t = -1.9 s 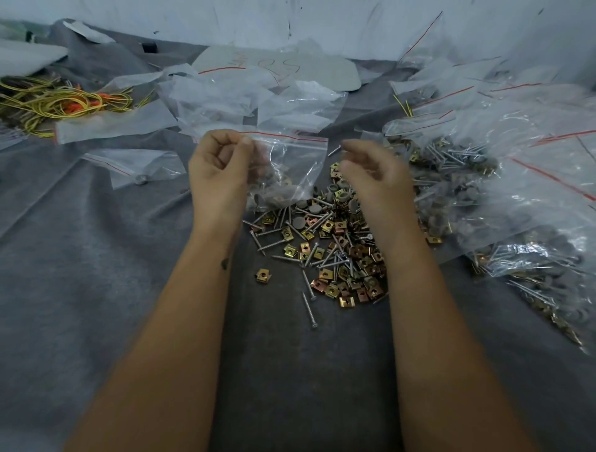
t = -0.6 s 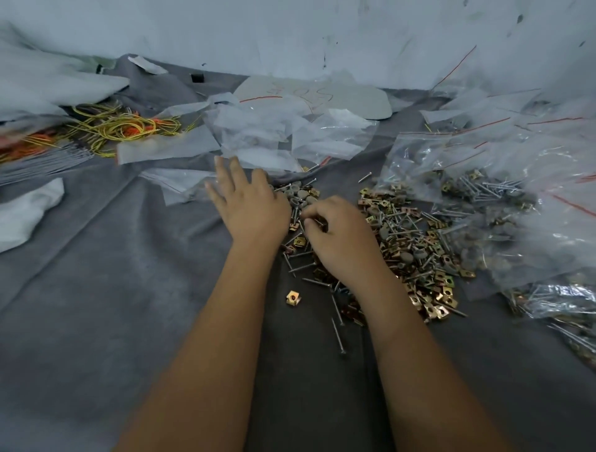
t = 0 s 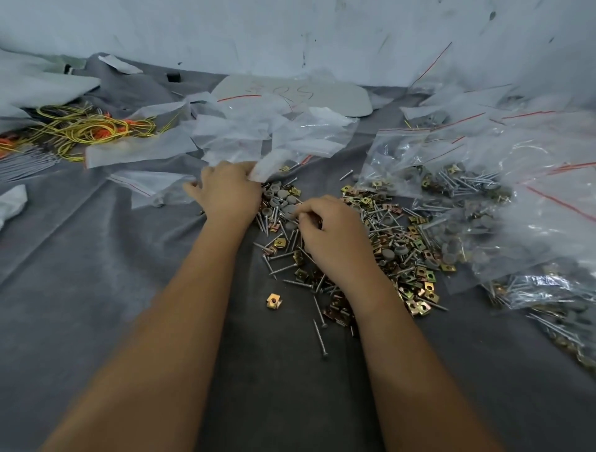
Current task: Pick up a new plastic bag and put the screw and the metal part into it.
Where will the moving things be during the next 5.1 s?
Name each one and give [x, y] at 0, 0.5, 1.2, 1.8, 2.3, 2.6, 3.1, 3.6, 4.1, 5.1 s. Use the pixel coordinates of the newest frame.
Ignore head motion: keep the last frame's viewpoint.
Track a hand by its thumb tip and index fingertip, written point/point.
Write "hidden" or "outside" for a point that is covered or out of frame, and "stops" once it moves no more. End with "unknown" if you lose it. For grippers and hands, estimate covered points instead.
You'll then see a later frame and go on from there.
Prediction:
clear zip bag with pale seal: [265, 167] [322, 181] [311, 177] [301, 169] [320, 176] [326, 186] [318, 186] [257, 183] [237, 195] [297, 202]
left hand: [245, 177]/[258, 162] [296, 210]/[320, 173] [317, 186]/[317, 194] [322, 202]/[323, 197] [313, 194]/[314, 196] [323, 200]/[318, 194] [307, 196]/[307, 184] [221, 181]/[230, 152] [263, 181]/[261, 180] [291, 189]/[297, 200]
right hand: [302, 210]/[289, 212] [327, 195]/[321, 191] [306, 196]/[314, 181] [315, 187]/[309, 188] [323, 191]/[317, 191] [320, 189]/[320, 192] [319, 192]/[319, 187] [282, 210]/[285, 180] [376, 220]/[371, 210] [356, 191]/[341, 177]

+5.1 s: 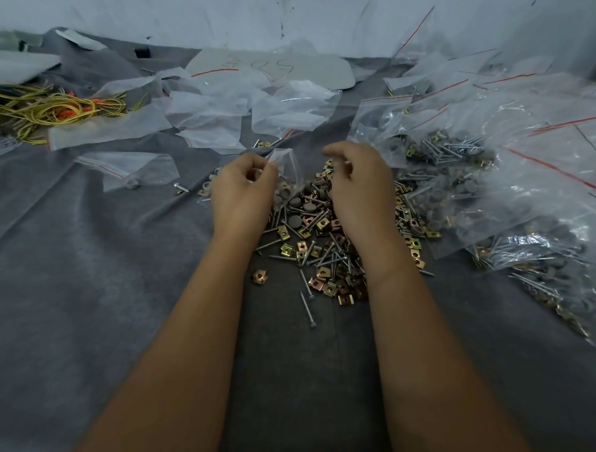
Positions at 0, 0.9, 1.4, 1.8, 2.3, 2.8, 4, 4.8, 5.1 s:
clear zip bag with pale seal: [277, 172] [278, 173] [273, 172] [253, 172] [248, 167] [249, 168] [248, 169] [243, 156] [251, 168]
left hand: [272, 161]/[278, 172] [268, 160]/[273, 165] [241, 155]/[241, 146] [283, 168]/[280, 168] [268, 162]/[274, 158] [270, 166]/[282, 165] [260, 167]/[265, 153] [243, 159]/[254, 143] [251, 165]/[260, 151]
right hand: [339, 160]/[323, 146] [297, 176]/[290, 177] [314, 171]/[302, 162] [300, 174]/[292, 157] [303, 201]/[297, 197] [296, 171]/[299, 164] [300, 177]/[295, 180] [299, 188]/[284, 173] [295, 194]/[280, 187]

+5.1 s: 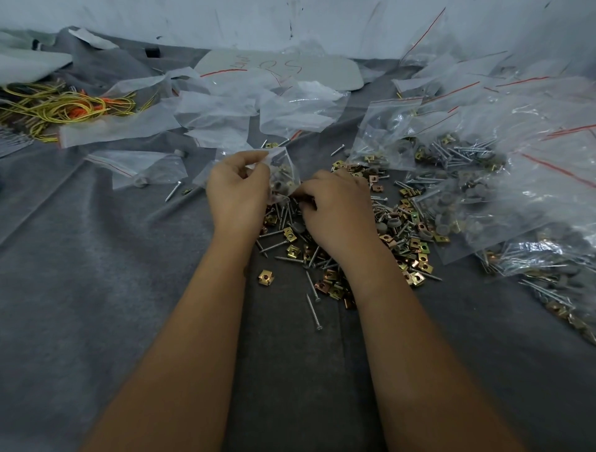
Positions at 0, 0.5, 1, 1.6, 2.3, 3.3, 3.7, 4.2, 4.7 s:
left hand: [259, 166]/[268, 152] [265, 169]/[278, 155] [241, 160]/[253, 145] [274, 164]/[271, 157] [280, 161]/[283, 166] [267, 165]/[273, 170] [270, 165]/[273, 170] [260, 163]/[264, 167] [261, 163]/[265, 168]
right hand: [302, 195]/[287, 188] [306, 174]/[305, 170] [305, 180]/[296, 176] [278, 210]/[284, 204] [301, 182]/[303, 181] [295, 202]/[302, 197] [319, 177]/[322, 179] [312, 176]/[309, 166] [298, 201]/[303, 196]

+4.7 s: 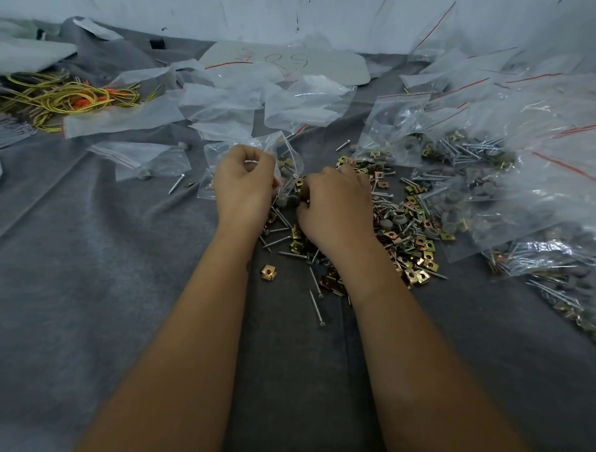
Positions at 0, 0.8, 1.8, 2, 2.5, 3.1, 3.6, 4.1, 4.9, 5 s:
clear zip bag with pale seal: [256, 163] [258, 164] [256, 164] [256, 164] [261, 163] [246, 159] [241, 165] [252, 164] [215, 116] [243, 141]
left hand: [265, 157]/[270, 161] [277, 160]/[281, 166] [265, 151]/[273, 152] [267, 152]/[275, 155] [281, 155]/[287, 156] [242, 148]/[249, 145] [251, 149]/[258, 152] [270, 155]/[279, 151] [208, 94]/[222, 83] [250, 127]/[266, 122]
right hand: [302, 196]/[307, 191] [316, 173]/[313, 173] [300, 199]/[305, 194] [298, 200]/[303, 195] [303, 177]/[303, 175] [305, 179]/[296, 177] [283, 206]/[279, 197] [313, 171]/[313, 172] [335, 175]/[316, 171] [322, 191]/[302, 180]

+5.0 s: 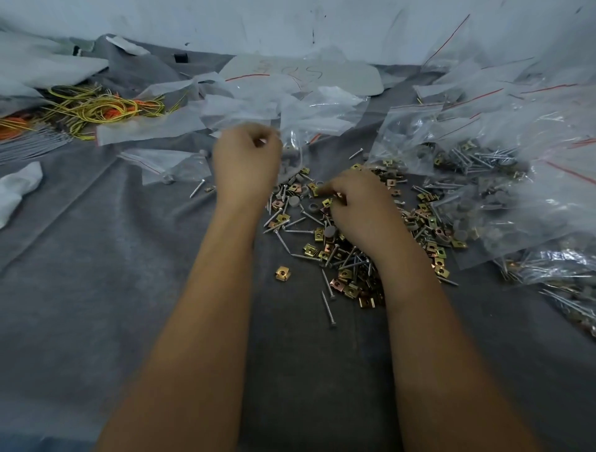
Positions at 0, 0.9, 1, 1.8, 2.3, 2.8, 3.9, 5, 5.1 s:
clear zip bag with pale seal: [261, 149] [275, 175] stops
left hand: [268, 137]/[283, 132] [302, 165]/[308, 165] [305, 166]/[313, 164] [298, 168]/[303, 162] stops
right hand: [335, 198]/[316, 187] [354, 195]/[350, 190] [353, 197]/[350, 190] [342, 200]/[324, 184] [341, 198]/[332, 193] [325, 180]/[320, 164] [341, 174]/[340, 177] [328, 206]/[322, 208] [330, 205]/[323, 209]

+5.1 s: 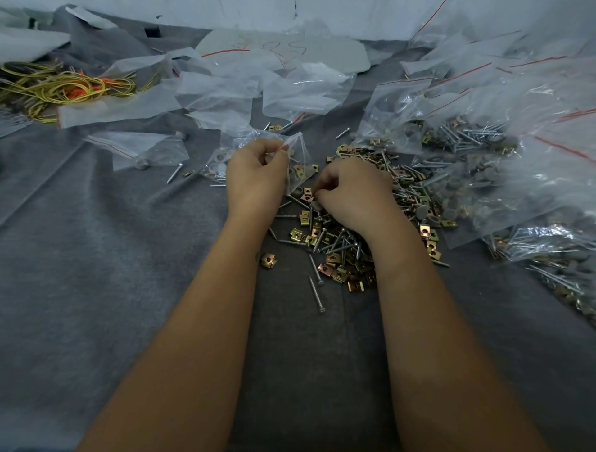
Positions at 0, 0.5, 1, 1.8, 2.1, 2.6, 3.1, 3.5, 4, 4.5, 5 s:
clear zip bag with pale seal: [260, 157] [260, 157] [258, 155] [258, 156] [258, 157] [260, 156] [304, 154] [302, 143] [308, 152] [302, 153] [306, 156]
left hand: [281, 146]/[286, 144] [282, 145]/[284, 143] [274, 145]/[285, 140] [277, 146]/[286, 143] [278, 147]/[287, 142] [281, 151]/[293, 148] [301, 138]/[307, 118] [270, 117]/[299, 115] [276, 123]/[278, 127] [265, 123]/[268, 126] [271, 120]/[276, 126]
right hand: [317, 187]/[310, 192] [320, 150]/[321, 140] [338, 163]/[322, 135] [324, 175]/[324, 171] [324, 176]/[323, 170] [306, 153]/[306, 146] [316, 154]/[306, 137] [325, 131]/[342, 101] [344, 128]/[343, 128] [337, 134]/[336, 134] [333, 139]/[338, 136]

